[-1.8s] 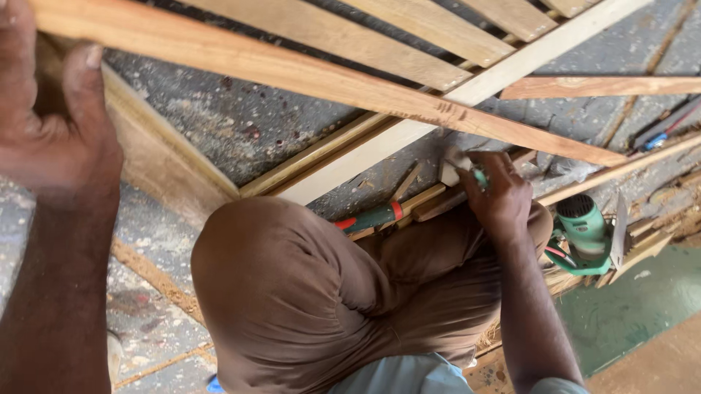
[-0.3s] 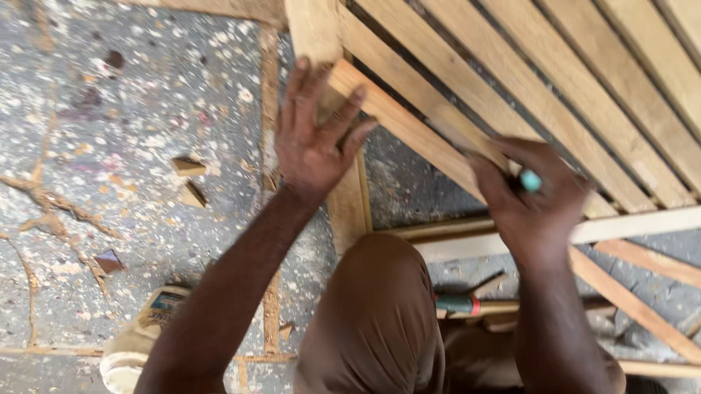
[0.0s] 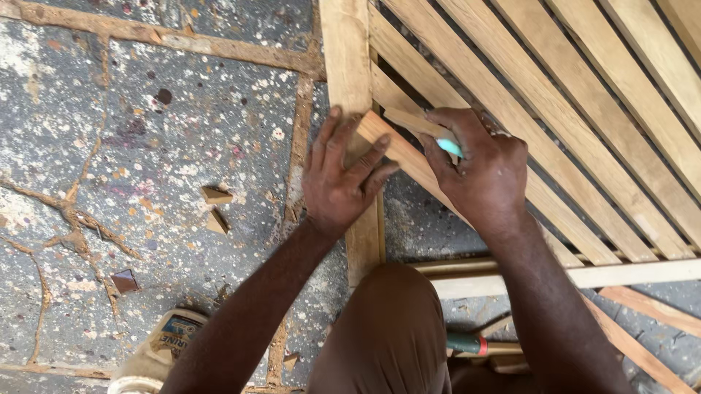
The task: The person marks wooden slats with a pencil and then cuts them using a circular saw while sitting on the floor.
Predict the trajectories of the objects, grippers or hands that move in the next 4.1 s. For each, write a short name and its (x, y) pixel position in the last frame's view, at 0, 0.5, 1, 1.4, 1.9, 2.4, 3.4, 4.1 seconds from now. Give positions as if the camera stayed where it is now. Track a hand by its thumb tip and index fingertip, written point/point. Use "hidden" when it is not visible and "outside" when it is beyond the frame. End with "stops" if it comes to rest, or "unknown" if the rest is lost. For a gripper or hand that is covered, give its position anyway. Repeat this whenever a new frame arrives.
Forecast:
long reddish wooden slat: (458, 208) (464, 208) (441, 193) (398, 153) (452, 201) (537, 242) (522, 233) (523, 237)
mint green pencil: (449, 147) (433, 124) (435, 128) (417, 135) (422, 131) (409, 126) (398, 134) (410, 139)
small angle-cut wooden block: (414, 123) (402, 110) (405, 115) (396, 113) (394, 110) (385, 112) (378, 106) (389, 116)
left hand: (400, 169)/(389, 137) (400, 166)/(389, 136) (399, 169)/(390, 136) (398, 169)/(390, 136) (397, 164)/(391, 132) (394, 163)/(386, 130) stops
right hand: (427, 136)/(437, 113) (402, 111)/(408, 96) (395, 124)/(405, 102) (386, 120)/(398, 102) (399, 126)/(396, 104) (382, 122)/(384, 94) (383, 128)/(387, 94) (385, 128)/(392, 97)

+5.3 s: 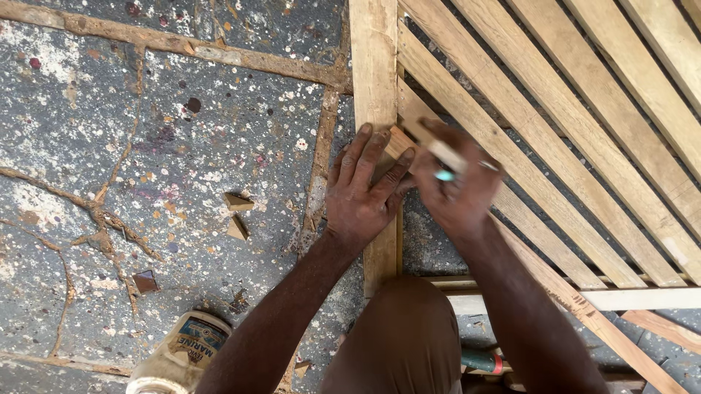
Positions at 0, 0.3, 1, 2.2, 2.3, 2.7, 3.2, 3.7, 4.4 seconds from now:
long reddish wooden slat: (531, 263) (517, 253) (505, 237) (524, 235) (525, 236) (528, 238) (528, 237) (530, 242) (532, 261)
mint green pencil: (444, 174) (554, 119) (558, 201) (455, 173) (454, 172) (451, 173) (451, 172) (451, 174) (455, 207)
small angle-cut wooden block: (436, 147) (518, 96) (533, 88) stops
right hand: (430, 143)/(439, 127) (526, 113)/(548, 80) (530, 181)/(532, 168) (426, 155)/(435, 141) (427, 156)/(435, 141) (423, 158)/(432, 141) (422, 157)/(431, 142) (423, 158)/(435, 143) (433, 192)/(437, 175)

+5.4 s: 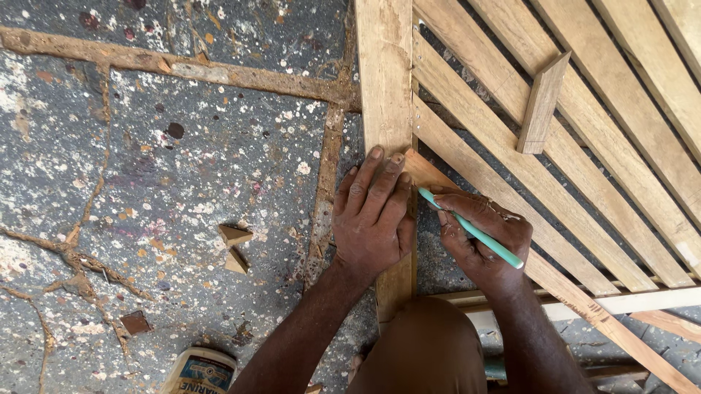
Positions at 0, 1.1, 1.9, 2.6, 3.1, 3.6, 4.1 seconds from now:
long reddish wooden slat: (553, 282) (549, 273) (554, 275) (568, 268) (563, 263) stops
mint green pencil: (471, 228) (464, 191) outside (598, 285) (592, 282) (608, 297) (612, 291)
small angle-cut wooden block: (543, 104) (543, 104) outside (591, 283) (586, 281) (606, 293) (611, 288)
left hand: (400, 205)/(404, 179) (403, 195)/(397, 173) (419, 196)/(384, 173) (435, 189)/(402, 163) (439, 186)/(409, 162) (426, 186)/(391, 156) (429, 180)/(395, 153)
right hand: (442, 214)/(447, 196) (446, 178)/(448, 163) (655, 268)/(663, 271) (574, 278)/(590, 273) (571, 275)/(585, 272) (599, 280)/(613, 285) (599, 274)/(610, 277)

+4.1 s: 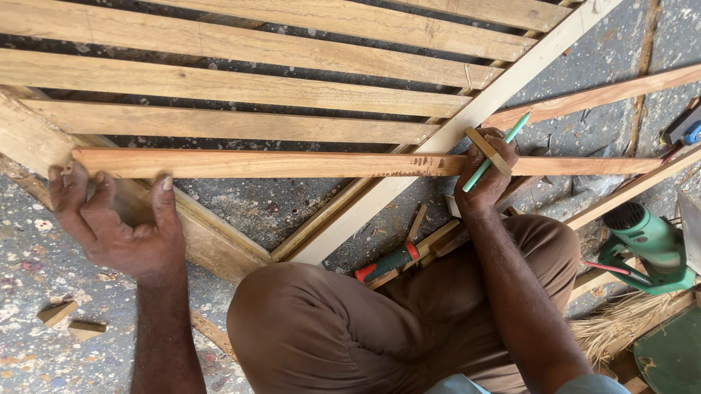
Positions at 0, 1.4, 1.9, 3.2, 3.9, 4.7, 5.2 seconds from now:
long reddish wooden slat: (389, 165) (380, 166) (376, 165) (371, 166) (390, 186) (390, 168) (387, 157)
mint green pencil: (496, 152) (429, 164) (432, 160) (424, 163) (462, 226) (441, 222) (447, 206)
small angle-cut wooden block: (489, 151) (419, 169) (422, 169) (394, 169) (445, 218) (354, 239) (354, 239)
left hand: (168, 177)/(112, 175) (161, 180)/(98, 178) (160, 180)/(96, 178) (135, 188)/(68, 186) (166, 194)/(111, 189) (162, 189)/(98, 187) (166, 184)/(110, 187)
right hand: (474, 144)/(486, 139) (412, 161)/(417, 151) (412, 159)/(418, 150) (392, 181)/(415, 150) (440, 233)/(440, 223) (425, 207)/(427, 196) (432, 190)/(433, 180)

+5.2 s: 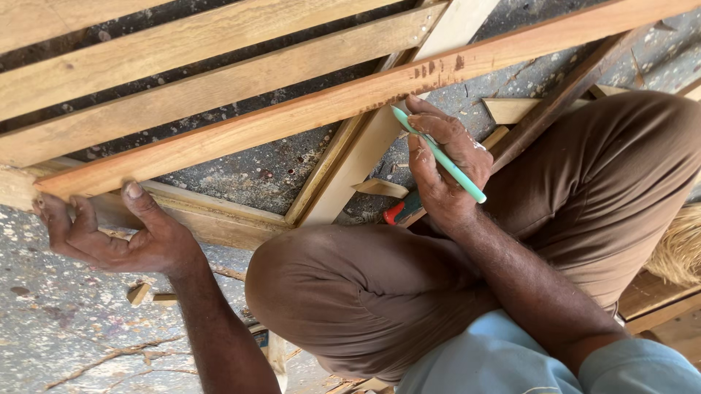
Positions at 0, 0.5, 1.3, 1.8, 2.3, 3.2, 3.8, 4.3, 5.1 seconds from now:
mint green pencil: (439, 154) (436, 143) (434, 146) (435, 145) (437, 148) (454, 114) (452, 110) (453, 113) (434, 144)
left hand: (127, 189)/(92, 198) (135, 194)/(101, 206) (134, 191)/(97, 203) (132, 192)/(95, 204) (130, 188)/(93, 201) (132, 185)/(92, 198) (133, 183)/(94, 196) (134, 183)/(95, 196) (141, 182)/(103, 192)
right hand: (414, 135)/(415, 120) (412, 126)/(414, 111) (411, 127)/(414, 110) (411, 127)/(415, 113) (417, 132)/(416, 116) (426, 93)/(433, 77) (427, 91)/(430, 74) (426, 93)/(431, 75) (409, 127)/(411, 111)

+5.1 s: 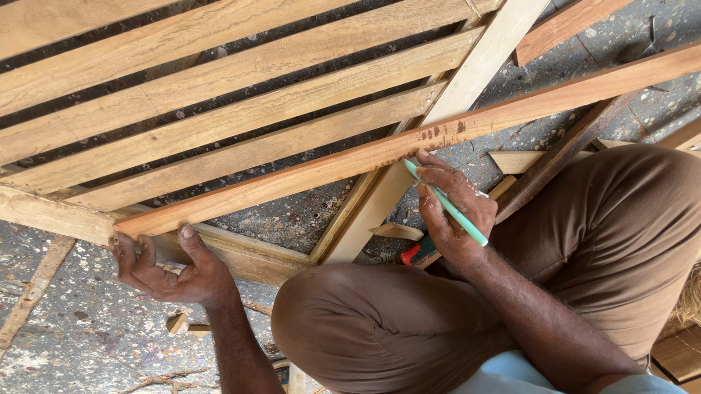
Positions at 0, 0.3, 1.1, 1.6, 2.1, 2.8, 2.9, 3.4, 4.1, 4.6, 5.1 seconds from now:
long reddish wooden slat: (403, 144) (401, 144) (376, 185) (435, 203) (641, 294) (533, 118) (526, 128) (512, 163) (521, 156) (544, 199) (539, 162)
mint green pencil: (445, 202) (444, 202) (526, 178) (546, 141) outside outside outside (674, 151) (434, 269) (619, 257) (631, 169)
small angle-cut wooden block: (396, 231) (396, 231) (396, 231) (396, 231) (396, 231) (396, 231) (396, 231) (396, 231) (392, 231) (515, 168) (521, 88)
left hand: (184, 231)/(151, 239) (184, 230)/(152, 239) (166, 226)/(157, 209) (162, 249)/(103, 249) (335, 301)/(300, 295) (412, 245)/(371, 232) (413, 246)/(374, 230) (422, 268)/(381, 248) (426, 257)/(388, 237) (445, 242)/(400, 228) (464, 219)/(437, 200)
right hand: (421, 187)/(423, 172) (420, 187)/(422, 173) (506, 166)/(504, 142) (557, 141)/(533, 116) outside outside outside (642, 155)/(646, 140) (457, 273)/(426, 265) (563, 267)/(589, 261) (568, 182)/(611, 165)

